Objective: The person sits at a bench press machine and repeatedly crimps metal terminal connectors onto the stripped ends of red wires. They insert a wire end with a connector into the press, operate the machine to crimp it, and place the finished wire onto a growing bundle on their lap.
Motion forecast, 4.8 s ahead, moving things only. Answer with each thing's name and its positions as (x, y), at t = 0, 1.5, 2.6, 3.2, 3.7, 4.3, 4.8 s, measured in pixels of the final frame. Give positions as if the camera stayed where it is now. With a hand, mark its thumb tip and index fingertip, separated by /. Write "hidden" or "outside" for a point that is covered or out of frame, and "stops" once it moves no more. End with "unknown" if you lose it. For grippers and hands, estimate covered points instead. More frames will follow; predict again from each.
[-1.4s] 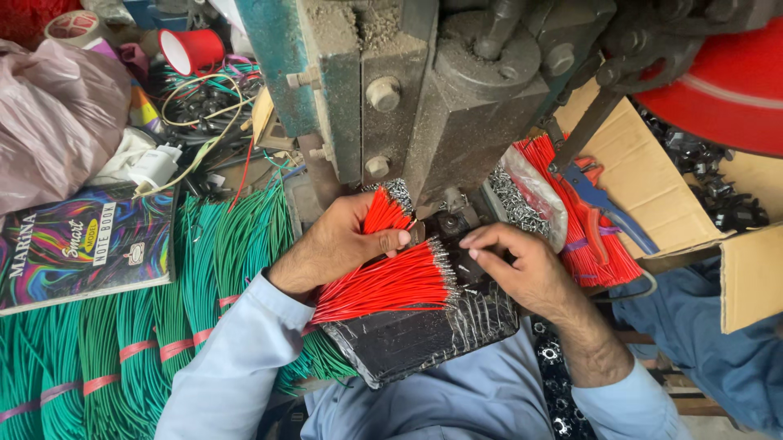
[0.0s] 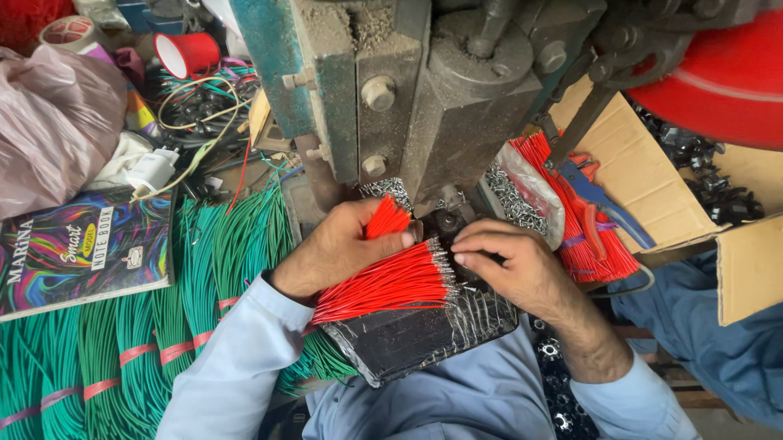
left hand: (406, 240)/(400, 234) (398, 235)/(397, 234) (404, 244)/(404, 238) (407, 247)/(407, 237) (410, 243)/(408, 234) (421, 240)/(421, 232) (413, 239)/(405, 236)
right hand: (463, 260)/(458, 250) (464, 231)/(457, 223) (453, 252)/(446, 245) (513, 264)/(512, 257) (485, 259)/(479, 249) (469, 264)/(462, 258) (465, 240)/(458, 233)

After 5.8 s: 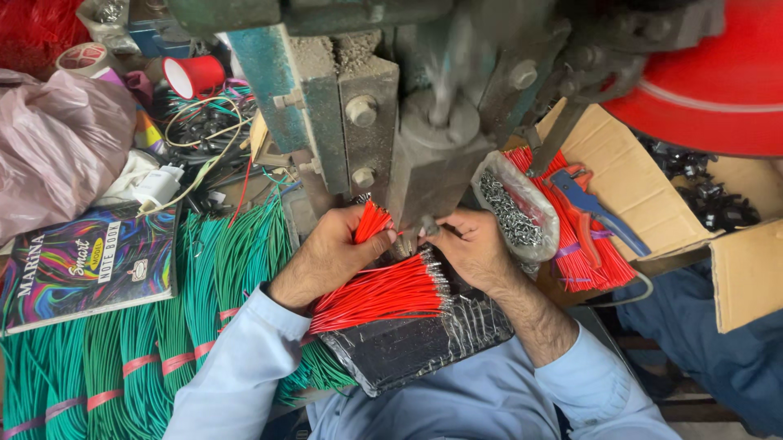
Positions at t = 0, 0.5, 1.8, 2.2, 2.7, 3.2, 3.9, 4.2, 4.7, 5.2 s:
left hand: (393, 237)/(387, 237) (396, 246)/(394, 244) (384, 238)/(386, 236) (387, 240)/(387, 238) (395, 254)/(398, 240) (394, 253)/(397, 244) (391, 251)/(389, 243) (390, 248)/(388, 242) stops
right hand: (424, 231)/(419, 225) (467, 299)/(460, 285) (420, 232)/(416, 226) (422, 234)/(421, 229) (481, 221)/(473, 212) (520, 208)/(516, 200) (475, 272)/(464, 265) (477, 263)/(467, 254) (471, 264)/(466, 254) (453, 234)/(444, 227)

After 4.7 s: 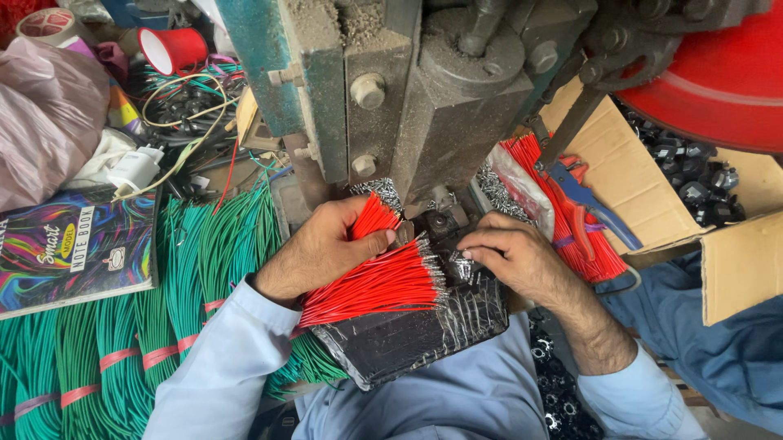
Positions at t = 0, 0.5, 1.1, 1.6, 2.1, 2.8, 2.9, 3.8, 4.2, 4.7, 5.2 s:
right hand: (470, 255)/(466, 246) (454, 225)/(444, 217) (419, 224)/(415, 217) (422, 228)/(417, 220) (450, 267)/(445, 252) (419, 222)/(416, 217) (418, 222)/(415, 220) (458, 248)/(457, 240) (442, 221)/(434, 215) (421, 218)/(422, 218) (419, 223)/(417, 221)

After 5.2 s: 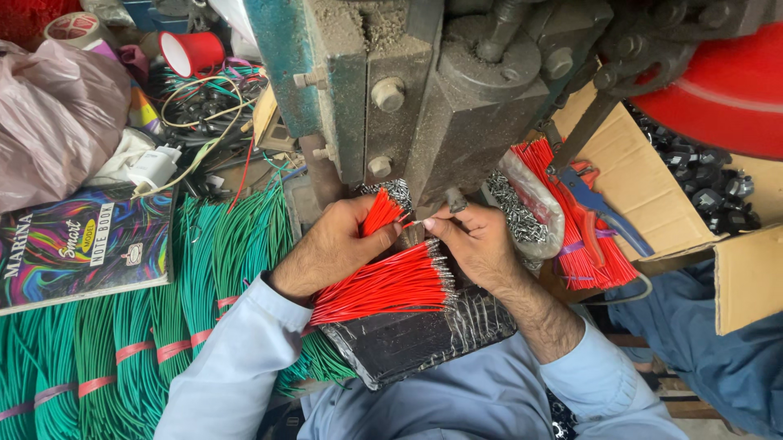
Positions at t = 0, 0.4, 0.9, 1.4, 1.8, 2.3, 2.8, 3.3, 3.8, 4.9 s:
right hand: (431, 225)/(429, 223) (430, 227)/(430, 221) (472, 261)/(470, 246) (457, 226)/(449, 220) (433, 223)/(431, 217) (432, 227)/(430, 221) (433, 234)/(428, 225) (482, 274)/(481, 262) (494, 252)/(489, 240) (429, 224)/(429, 225)

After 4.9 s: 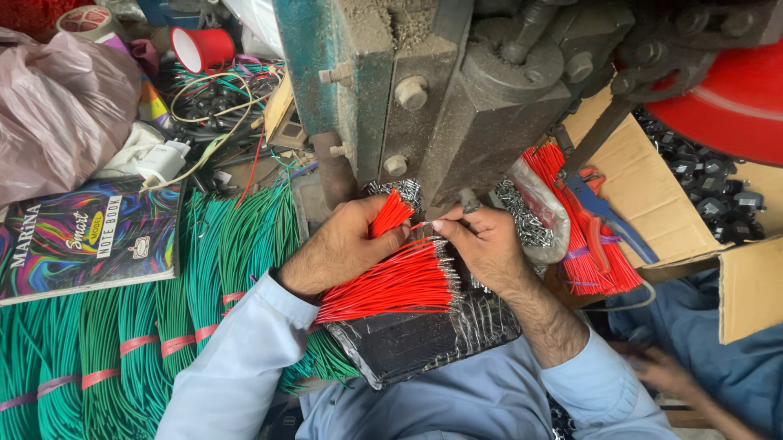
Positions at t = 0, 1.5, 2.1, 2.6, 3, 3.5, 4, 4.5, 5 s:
right hand: (439, 225)/(439, 226) (488, 262)/(489, 249) (494, 252)/(485, 243) (457, 228)/(452, 217) (449, 228)/(447, 215) (444, 227)/(441, 223) (443, 231)/(438, 224) (441, 240)/(438, 231) (442, 246)/(437, 237)

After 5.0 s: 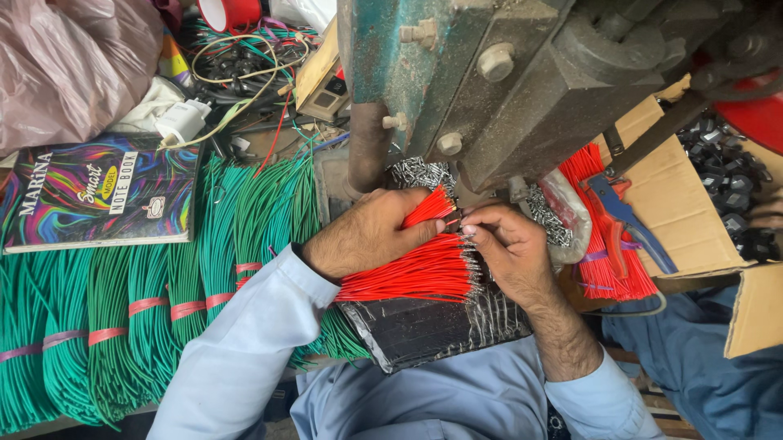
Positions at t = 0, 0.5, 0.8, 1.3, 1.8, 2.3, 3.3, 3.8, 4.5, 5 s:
bunch of red wires: (429, 209) (430, 211) (425, 211) (413, 199) (417, 197) (423, 197) (426, 198) (424, 198) (426, 198) (431, 210)
left hand: (441, 227)/(430, 212) (445, 230)/(433, 212) (437, 229)/(431, 214) (428, 217)/(426, 206) (428, 219)/(427, 208) (437, 217)/(434, 214) (442, 220)/(442, 210) (436, 216)/(438, 208) (437, 217)/(437, 209) (444, 235)/(442, 214)
right hand: (471, 231)/(467, 222) (473, 229)/(470, 221) (481, 216)/(479, 212) (477, 219)/(471, 211) (469, 214)/(464, 208) (467, 213)/(464, 212) (492, 220)/(488, 214) (474, 208)/(472, 209) (469, 212)/(467, 211) (492, 236)/(487, 230)

